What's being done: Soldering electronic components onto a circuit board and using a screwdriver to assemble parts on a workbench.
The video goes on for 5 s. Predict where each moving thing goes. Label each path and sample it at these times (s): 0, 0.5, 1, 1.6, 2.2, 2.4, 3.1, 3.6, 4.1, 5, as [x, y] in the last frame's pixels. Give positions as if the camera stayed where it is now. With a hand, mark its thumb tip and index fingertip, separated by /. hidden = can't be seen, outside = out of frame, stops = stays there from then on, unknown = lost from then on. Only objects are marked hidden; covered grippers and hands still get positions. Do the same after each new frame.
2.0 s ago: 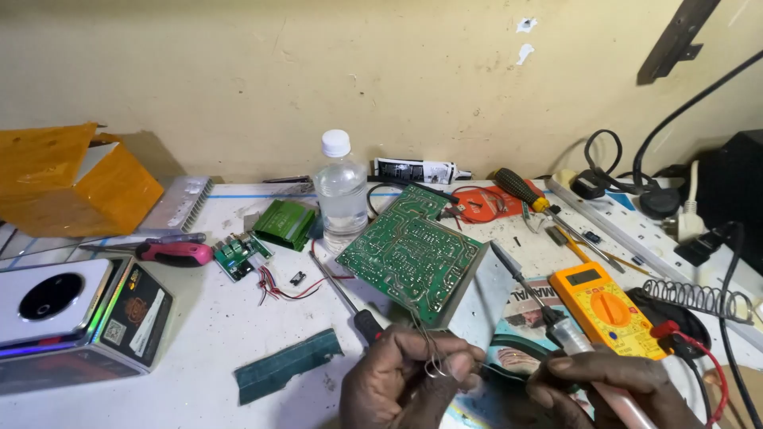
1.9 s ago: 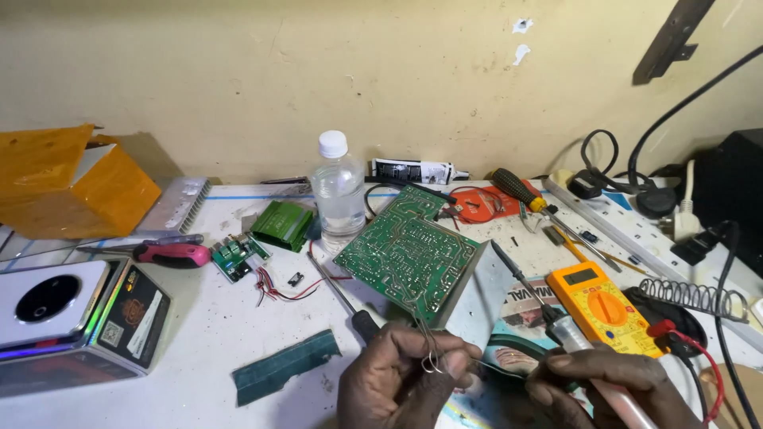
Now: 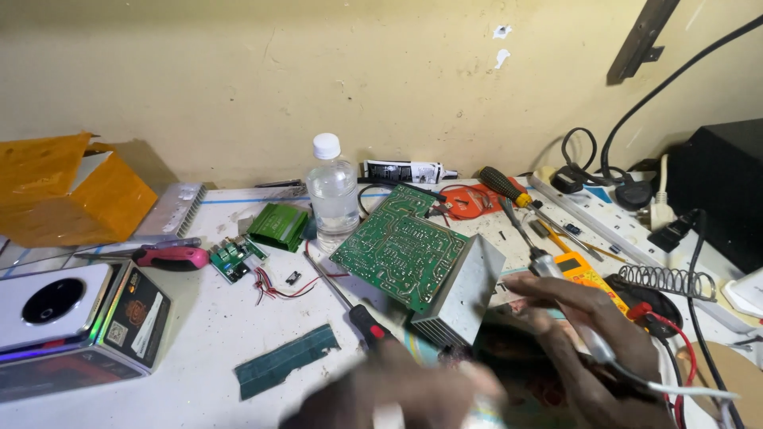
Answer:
green circuit board with heatsink: [405, 253] [410, 251] [454, 249] [476, 252] [465, 245] [464, 245] [467, 243] [473, 242] stops
soldering iron with clear handle: [553, 275] [502, 258] [542, 267] [543, 272] [537, 274] [538, 274] [541, 288] [567, 283] [662, 256] [581, 289]
thin solder wire: hidden [349, 316] [383, 324] [382, 330] [382, 335] [386, 337] [407, 344] [410, 338] [447, 282] [456, 276]
left hand: [423, 334]/[442, 324] [352, 272]/[356, 267] [388, 266]/[403, 262] [422, 303]/[435, 293] [426, 308]/[436, 303] [428, 310]/[439, 304] [459, 329]/[460, 323] [466, 315]/[460, 322] [452, 282]/[448, 300] [451, 282]/[444, 300]
right hand: [534, 321]/[525, 281] [476, 335]/[477, 268] [474, 325]/[522, 273] [472, 309]/[522, 271] [474, 308]/[517, 266] [478, 311]/[517, 268] [492, 328]/[521, 307] [538, 326]/[544, 307] [753, 244]/[661, 235] [590, 297]/[578, 276]

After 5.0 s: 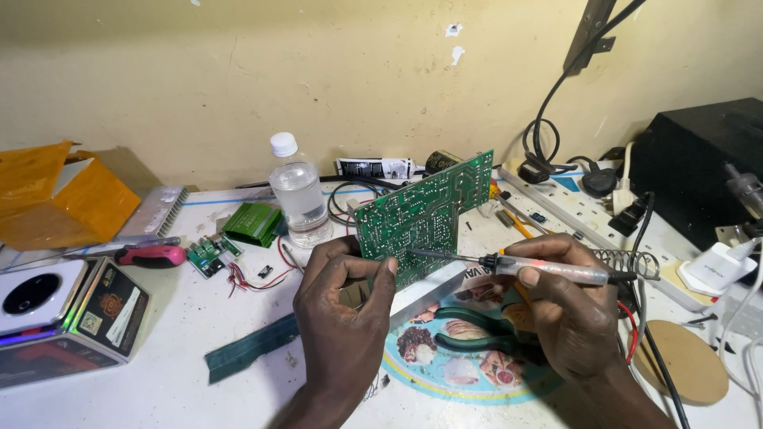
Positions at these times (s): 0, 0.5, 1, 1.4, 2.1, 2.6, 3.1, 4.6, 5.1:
thin solder wire: [395, 256] [396, 256] [397, 256] [397, 256] [397, 256] [398, 256] [398, 256] [414, 251] [412, 250]
left hand: [390, 261]/[384, 279] [389, 262]/[385, 280] [391, 263]/[387, 278] [392, 263]/[390, 276] [393, 263]/[390, 277] [392, 262]/[389, 273] [392, 264]/[390, 277] [409, 259]/[403, 271] [407, 258]/[398, 273]

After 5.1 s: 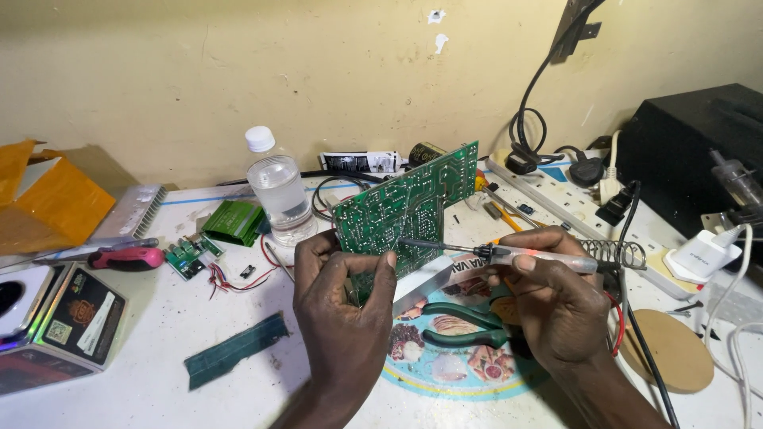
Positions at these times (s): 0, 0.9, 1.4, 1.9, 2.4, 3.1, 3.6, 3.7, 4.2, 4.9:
soldering iron with clear handle: [511, 254] [511, 254] [514, 256] [504, 257] [513, 252] [519, 253] [501, 259] stops
thin solder wire: [393, 248] [389, 250] [386, 256] [384, 256] [384, 258] [380, 264] stops
left hand: [388, 256]/[380, 273] [385, 259]/[379, 277] [379, 264]/[372, 280] [377, 264]/[371, 282] [377, 266]/[369, 284] [373, 273]/[367, 286] [373, 265]/[365, 284] stops
right hand: [523, 263]/[513, 248] [520, 261]/[511, 248] [521, 260]/[514, 253] [511, 266]/[500, 252] [528, 258]/[517, 248] [532, 263]/[521, 245] [513, 265]/[499, 250] [512, 265]/[497, 251] [509, 267]/[492, 251] [506, 269]/[492, 251]

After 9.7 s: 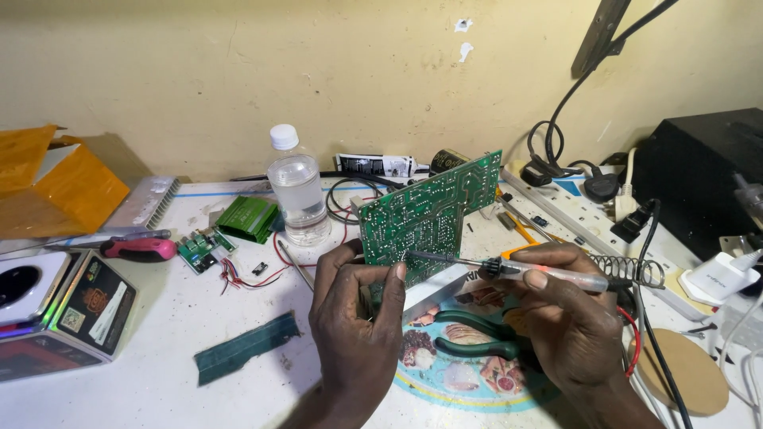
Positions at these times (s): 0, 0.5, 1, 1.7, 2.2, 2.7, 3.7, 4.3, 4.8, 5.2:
soldering iron with clear handle: [523, 271] [529, 276] [526, 269] [523, 269] [599, 239] [645, 233] [498, 260] [539, 274] [550, 286] [512, 313]
thin solder wire: [403, 261] [405, 264] [406, 255] [406, 256] [398, 263] [381, 285] [348, 329] [336, 342] [339, 346] [345, 341]
left hand: [396, 270]/[388, 281] [397, 273]/[387, 286] [399, 266]/[391, 274] [398, 265]/[391, 275] [391, 273]/[386, 281] [351, 268]/[352, 267] [374, 314]/[371, 320] [373, 325]/[370, 330] [375, 329]/[368, 333] [379, 321]/[371, 322]
right hand: [534, 277]/[522, 260] [541, 278]/[530, 267] [539, 275]/[526, 258] [536, 273]/[524, 256] [617, 243]/[607, 235] [697, 223]/[655, 205] [445, 290]/[470, 246] [512, 269]/[508, 256] [567, 287]/[549, 257] [513, 313]/[494, 304]

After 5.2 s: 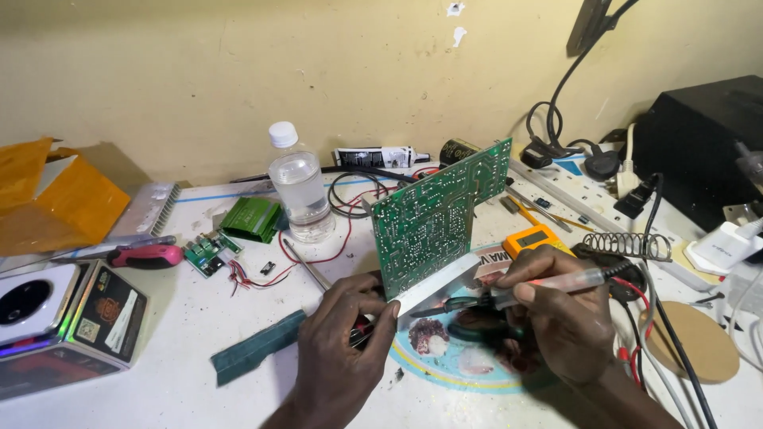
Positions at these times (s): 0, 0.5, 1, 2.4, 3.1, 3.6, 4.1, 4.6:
soldering iron with clear handle: [525, 292] [516, 284] [511, 288] [519, 293] [514, 284] [510, 276] [506, 273] [503, 262]
right hand: [526, 292]/[506, 285] [522, 279]/[508, 271] [514, 284]/[501, 277] [507, 293]/[494, 287] [508, 279]/[501, 278] [509, 270]/[505, 269] [506, 261]/[495, 267] [499, 272]/[489, 260]

